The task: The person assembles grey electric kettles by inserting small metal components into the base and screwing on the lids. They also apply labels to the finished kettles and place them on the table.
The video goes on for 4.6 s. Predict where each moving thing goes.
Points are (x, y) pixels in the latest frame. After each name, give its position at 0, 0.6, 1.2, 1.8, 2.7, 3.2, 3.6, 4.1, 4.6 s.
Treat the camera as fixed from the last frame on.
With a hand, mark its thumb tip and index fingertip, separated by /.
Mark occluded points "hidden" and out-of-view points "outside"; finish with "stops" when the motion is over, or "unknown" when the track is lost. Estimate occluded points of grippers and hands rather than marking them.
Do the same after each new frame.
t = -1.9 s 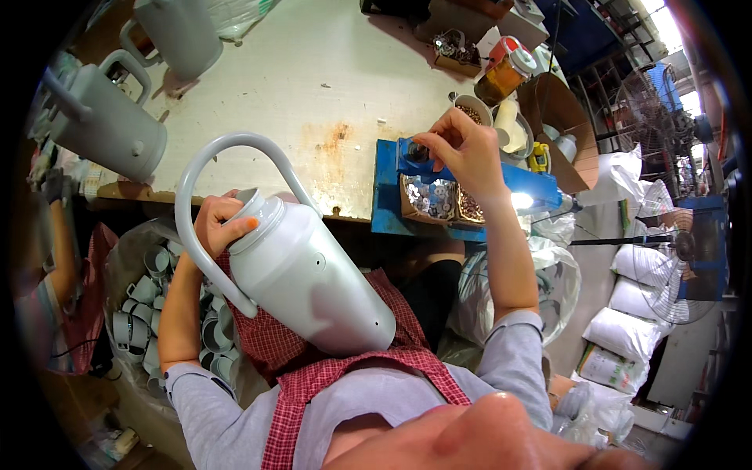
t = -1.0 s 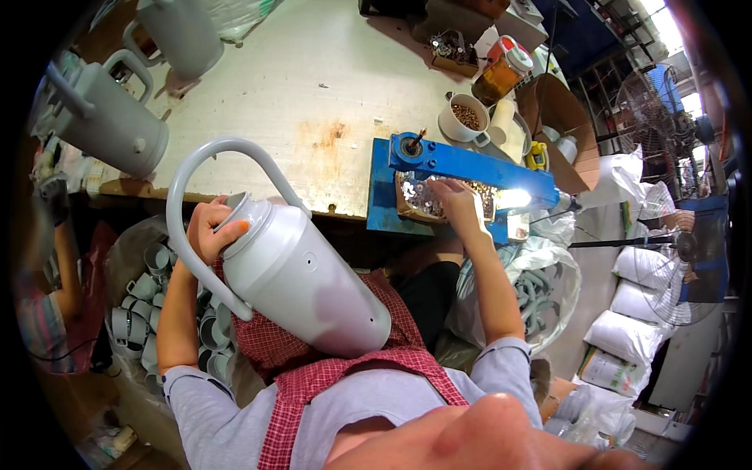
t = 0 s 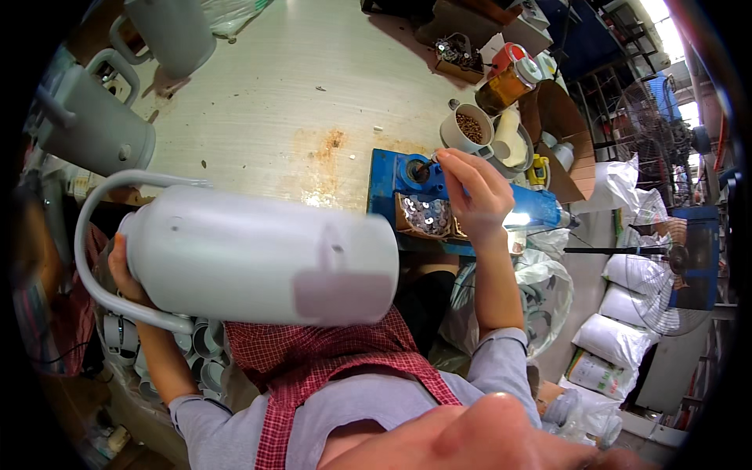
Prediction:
grey kettle body with loop handle: (261, 258) (417, 183) (451, 177) (455, 181) (457, 188) (414, 169) (428, 174) (435, 179) (436, 177)
grey plastic side handle: hidden hidden hidden hidden hidden hidden (575, 275) (524, 161) (478, 123)
left hand: (121, 235)/(145, 229) (269, 187)/(277, 212) (329, 166)/(330, 192) (292, 154)/(312, 146) (324, 164)/(342, 175) (284, 145)/(299, 139) (295, 158)/(308, 165) (381, 205)/(372, 167) (384, 206)/(371, 164)
right hand: (446, 164)/(445, 154) (518, 232)/(518, 217) (539, 227)/(537, 219) (534, 226)/(535, 219) (539, 225)/(536, 216) (523, 312)/(534, 313) (563, 279)/(584, 263) (493, 203)/(481, 175) (475, 130)/(473, 105)

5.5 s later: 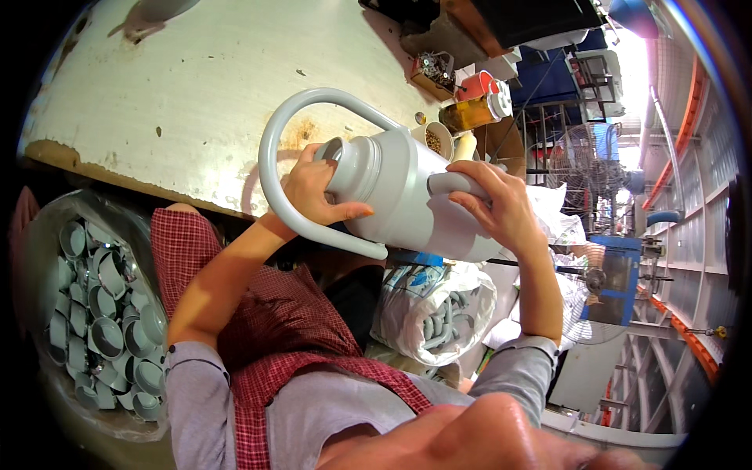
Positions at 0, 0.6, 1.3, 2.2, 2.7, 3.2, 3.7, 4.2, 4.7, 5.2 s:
grey kettle body with loop handle: (409, 194) (413, 196) (383, 180) (231, 191) (226, 192) (238, 180) (265, 182) (345, 185) (319, 183) (340, 193)
grey plastic side handle: (468, 183) (463, 184) (430, 103) (192, 87) (172, 84) (189, 74) (231, 78) (330, 104) (327, 101) (367, 132)
left hand: (369, 214)/(344, 178) (370, 213)/(346, 176) (226, 144)/(247, 137) (75, 243)/(98, 213) (72, 248)/(92, 215) (76, 237)/(101, 206) (87, 222)/(121, 193) (152, 169)/(186, 165) (157, 166)/(186, 183) (165, 152)/(192, 177)
right hand: (453, 196)/(456, 169) (449, 195)/(455, 169) (454, 239)/(473, 233) (420, 175)/(421, 174) (398, 221)/(400, 213) (425, 214)/(432, 210) (435, 206)/(451, 195) (446, 219)/(450, 219) (473, 187)/(503, 156) (438, 181)/(440, 151)

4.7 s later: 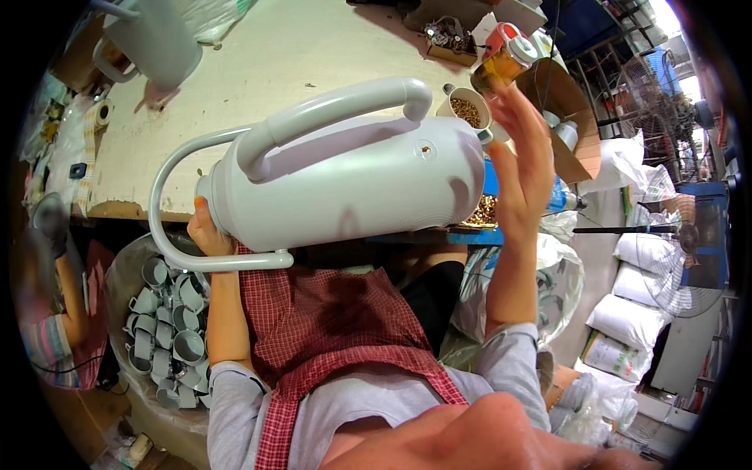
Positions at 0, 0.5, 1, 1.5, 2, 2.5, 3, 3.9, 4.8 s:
grey kettle body with loop handle: (347, 182) (344, 182) (313, 184) (264, 157) (198, 162) (244, 253) (325, 272) (169, 239) (97, 135)
grey plastic side handle: (329, 106) (351, 117) (308, 109) (249, 65) (145, 90) (164, 197) (255, 200) (188, 236) (128, 77)
round grey kettle base cap: hidden hidden hidden hidden (510, 352) (550, 340) (452, 263) (301, 249) (148, 165)
left hand: (194, 202)/(225, 209) (195, 190)/(226, 204) (173, 189)/(190, 187) (185, 169)/(202, 169) (130, 222)/(147, 212) (148, 287)/(164, 271) (189, 295)/(210, 280) (27, 277)/(33, 246) unknown
right hand: (479, 143)/(500, 96) (430, 148)/(424, 115) (418, 152)/(424, 118) (395, 138)/(403, 116) (506, 353)/(523, 356) (554, 365)/(560, 355) (436, 362)/(478, 318) (345, 244)/(331, 237) (364, 302)/(364, 291)

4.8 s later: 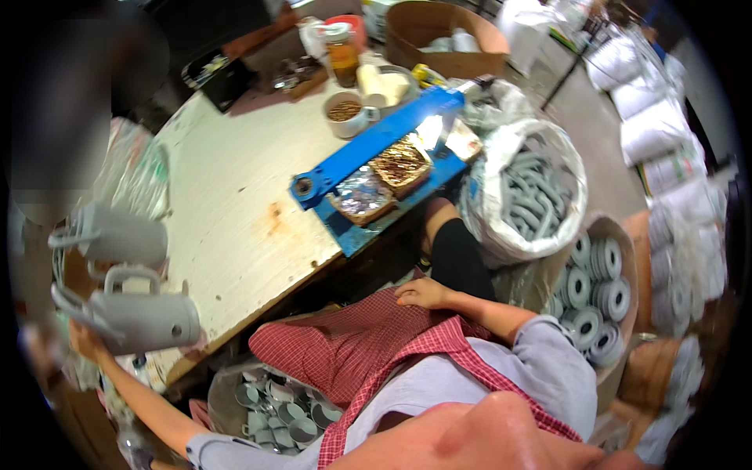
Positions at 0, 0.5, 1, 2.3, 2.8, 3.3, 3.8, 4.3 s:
white sack of grey handles: (526, 194) (526, 194) (512, 207) (510, 207) (515, 205) (513, 210) stops
left hand: (77, 317)/(72, 313) (467, 195)/(468, 168) (492, 125)/(497, 131) (455, 187)/(459, 183) (470, 212)/(470, 214) (450, 198)/(446, 204) (457, 179)/(460, 182) (473, 180)/(478, 188)
right hand: (400, 302)/(397, 294) (568, 152)/(581, 142) (558, 145)/(550, 140) (564, 233)/(560, 227) (548, 263)/(542, 261) (564, 252)/(566, 247) (574, 203)/(575, 195) (522, 148)/(521, 153)

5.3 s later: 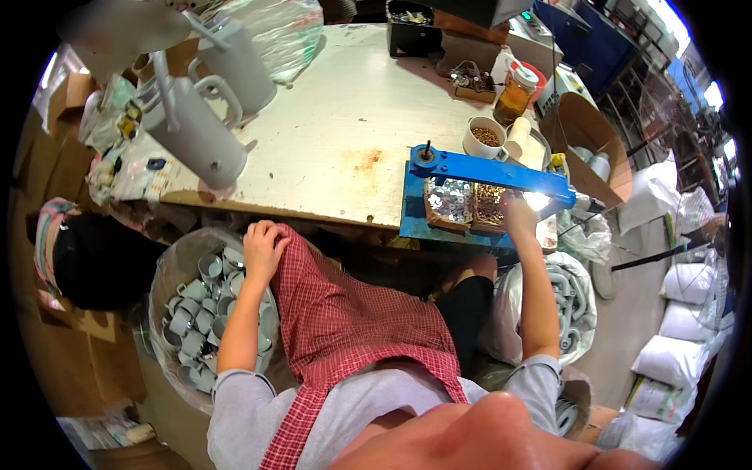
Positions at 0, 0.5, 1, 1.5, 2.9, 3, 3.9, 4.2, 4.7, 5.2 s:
grey kettle body with loop handle: hidden hidden hidden hidden (379, 65) (379, 65) (387, 60) (378, 62) (191, 290) (218, 361)
left hand: (287, 241)/(280, 235) (254, 230)/(250, 225) (286, 221)/(286, 219) (287, 221)/(285, 220) (239, 169)/(238, 164) (222, 160)/(220, 154) (372, 11)/outside (325, 2)/(328, 1) (99, 274)/(109, 263) (143, 377)/(147, 367)
right hand: (501, 202)/(504, 198) (444, 149)/(450, 148) (427, 145)/(431, 144) (453, 207)/(450, 200) (488, 168)/(485, 158) (473, 148)/(469, 137) (432, 149)/(437, 141) (435, 147)/(439, 140) (343, 140)/(337, 138) (219, 217)/(215, 199)

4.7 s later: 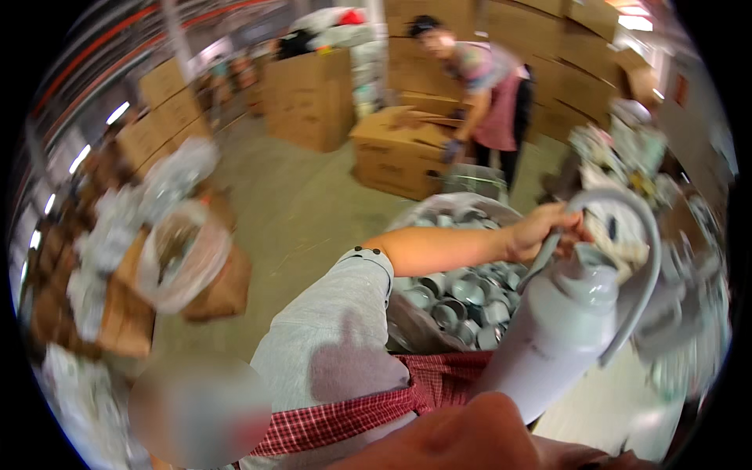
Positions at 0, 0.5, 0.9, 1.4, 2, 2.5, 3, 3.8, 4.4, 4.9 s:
grey kettle body with loop handle: (552, 335) (461, 303) (465, 309) (465, 319) (476, 328) (478, 329) (470, 332) (474, 330) (484, 329) (470, 298)
left hand: (575, 212)/(580, 227) (458, 205)/(466, 212) (465, 204)/(473, 213) (472, 210)/(477, 220) (458, 167)/(440, 113) (338, 154)/(337, 122) (382, 261)/(390, 247) (393, 205)/(403, 224) (258, 265)/(351, 280) (245, 264)/(336, 274)
right hand: (595, 450)/(597, 444) (586, 354)/(597, 346) (578, 355)/(600, 343) (571, 371)/(609, 351) (525, 344)/(559, 308) (551, 340)/(579, 308) (543, 343)/(567, 317) (548, 339)/(576, 312) (555, 330)/(579, 304) (538, 295)/(559, 272)

